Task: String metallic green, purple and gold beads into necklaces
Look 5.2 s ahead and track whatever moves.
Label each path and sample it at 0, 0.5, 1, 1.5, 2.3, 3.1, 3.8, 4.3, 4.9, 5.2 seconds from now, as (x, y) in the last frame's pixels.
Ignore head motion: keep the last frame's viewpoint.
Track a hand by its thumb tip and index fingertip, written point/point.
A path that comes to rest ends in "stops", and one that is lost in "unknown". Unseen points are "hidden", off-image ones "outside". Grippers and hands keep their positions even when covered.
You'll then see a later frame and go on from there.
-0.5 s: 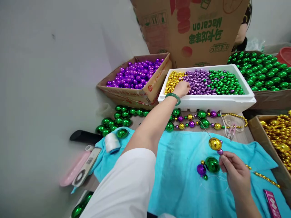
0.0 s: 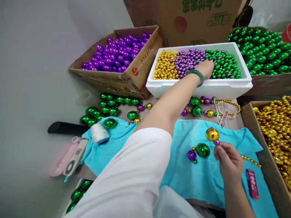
bead strand with needle and thread: (204, 150) (209, 148) (209, 152) (218, 151) (216, 152) (206, 151) (201, 152) (200, 153) (192, 144) (190, 142)
large gold bead: (212, 134) (215, 129) (218, 129) (225, 130) (216, 132) (201, 136) (191, 136) (191, 137) (183, 132) (179, 131)
small light purple bead: hidden (201, 86) (192, 88) hidden hidden hidden hidden hidden hidden hidden
small green bead: hidden hidden hidden hidden (197, 93) (177, 123) (170, 121) (167, 122) (176, 129) (173, 128)
left hand: (208, 73)/(210, 73) (200, 85)/(205, 83) (192, 89)/(196, 85) (209, 72)/(210, 73) (196, 93)/(202, 90) (175, 123)/(178, 120) (168, 122)/(171, 117) (166, 123)/(169, 118) (172, 128)/(173, 128) (169, 126)/(170, 127)
right hand: (218, 147)/(217, 146) (222, 145)/(221, 142) (224, 147)/(223, 145) (231, 146)/(231, 143) (224, 148)/(223, 145) (211, 151)/(209, 150) (204, 147)/(202, 147) (203, 149)/(202, 147) (195, 138)/(195, 138) (191, 137)/(191, 137)

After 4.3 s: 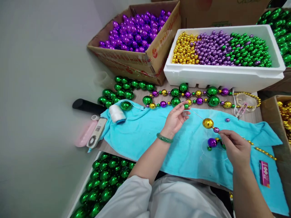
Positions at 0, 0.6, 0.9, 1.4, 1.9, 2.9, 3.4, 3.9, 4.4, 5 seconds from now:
bead strand with needle and thread: (217, 138) (210, 129) (207, 128) (215, 127) (214, 126) (206, 127) (207, 127) (209, 127) (208, 127) (209, 131)
large gold bead: (208, 124) (201, 117) (196, 117) (196, 111) (194, 107) (193, 113) (197, 109) (197, 106) (198, 106) (207, 117)
small green bead: (186, 106) (194, 114) (190, 113) (190, 110) (187, 107) (187, 111) (192, 107) (191, 105) (192, 104) (202, 114)
left hand: (185, 107)/(188, 102) (193, 111)/(192, 113) (189, 110)/(187, 112) (188, 109)/(186, 110) (185, 106)/(183, 106) (184, 109)/(184, 111) (170, 96)/(170, 99) (178, 94)/(178, 95) (177, 64)/(178, 66) (146, 57)/(145, 54)
right hand: (221, 135)/(219, 133) (212, 125)/(211, 125) (207, 123)/(206, 124) (208, 115)/(206, 115) (205, 110)/(204, 109) (204, 116)/(202, 117) (208, 114)/(207, 114) (209, 109)/(206, 110) (209, 110)/(207, 111) (216, 124)/(216, 123)

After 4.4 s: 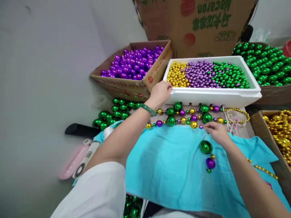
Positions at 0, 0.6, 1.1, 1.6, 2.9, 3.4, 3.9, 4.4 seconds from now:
bead strand with needle and thread: (206, 145) (208, 151) (197, 149) (194, 154) (199, 153) (198, 153) (187, 153) (180, 147)
large gold bead: (194, 124) (204, 135) (196, 126) (193, 139) (194, 141) (194, 142) (181, 147) (176, 147)
small green bead: (188, 122) (198, 131) (189, 121) (186, 134) (188, 137) (189, 138) (174, 143) hidden
large purple bead: hidden hidden (150, 96) (158, 120) (165, 134) (167, 135) (164, 139) (172, 139)
left hand: (172, 88)/(172, 89) (144, 82)/(143, 79) (145, 94)/(152, 92) (154, 119)/(161, 115) (165, 140)/(169, 126) (166, 140)/(169, 126) (158, 134)/(166, 131) (170, 137)/(175, 137)
right hand: (205, 128)/(203, 128) (213, 142)/(213, 141) (204, 139)/(206, 137) (205, 152)/(205, 150) (204, 150)/(203, 150) (202, 152)/(203, 152) (194, 153)/(198, 149) (179, 144)/(180, 137)

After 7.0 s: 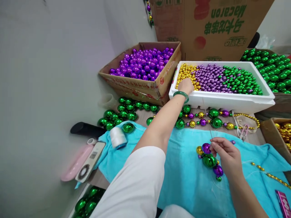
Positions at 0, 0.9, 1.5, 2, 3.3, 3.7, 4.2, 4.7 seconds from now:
bead strand with needle and thread: (210, 160) (211, 161) (211, 160) (212, 160) (220, 166) (212, 167) stops
large gold bead: (200, 150) (204, 150) (203, 149) (204, 149) (218, 153) (212, 153) stops
large purple bead: (206, 148) (212, 151) (211, 149) (212, 147) (225, 162) (214, 164) (213, 164) hidden
small gold bead: hidden (191, 103) (197, 111) (217, 138) (225, 153) (212, 158) (210, 157) (206, 157)
large green bead: hidden hidden hidden hidden (195, 122) (178, 123) (175, 122) (170, 127)
left hand: (191, 86)/(192, 84) (189, 103)/(192, 99) (194, 107)/(195, 95) (192, 109)/(186, 107) (188, 115)/(198, 121) (171, 117)/(183, 120) (167, 118)/(180, 120) (163, 126)/(171, 124)
right hand: (212, 142)/(211, 142) (215, 144)/(213, 144) (215, 143)/(213, 142) (219, 142)/(218, 142) (229, 159)/(226, 158) (215, 163)/(213, 161) (214, 163)/(212, 161) (210, 163)/(208, 162)

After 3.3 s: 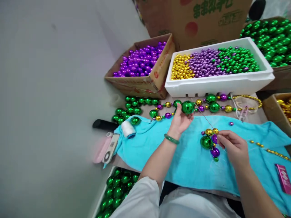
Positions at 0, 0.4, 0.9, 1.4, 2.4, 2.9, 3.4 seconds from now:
bead strand with needle and thread: (210, 142) (204, 145) (203, 144) (203, 144) (201, 146) stops
large gold bead: (209, 132) (204, 133) (203, 133) (203, 133) (201, 132) (198, 132) (197, 134)
large purple bead: (215, 139) (206, 142) (205, 142) hidden hidden hidden hidden
small gold bead: (215, 131) (204, 137) (203, 137) (199, 137) stops
large green bead: (188, 108) (170, 109) (168, 109) (164, 114) (168, 126) stops
left hand: (180, 102)/(190, 106) (163, 105)/(174, 106) (161, 106)/(172, 107) (157, 114)/(165, 112) (167, 134)/(167, 116) (167, 135)/(167, 117) (165, 130)/(166, 116)
right hand: (218, 136)/(216, 135) (206, 141)/(206, 140) (206, 141)/(205, 140) (202, 141)/(201, 141) stops

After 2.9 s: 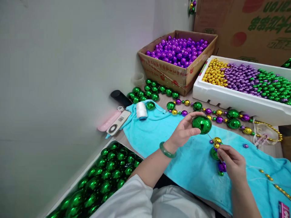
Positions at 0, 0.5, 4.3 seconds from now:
bead strand with needle and thread: (216, 153) (215, 153) (200, 144)
large gold bead: (217, 140) (216, 142) (192, 137)
small gold bead: (216, 145) (217, 146) (184, 142)
large green bead: (201, 125) (201, 122) (186, 136)
right hand: (218, 150)/(217, 149) (218, 151)/(217, 150) (261, 173)/(260, 175)

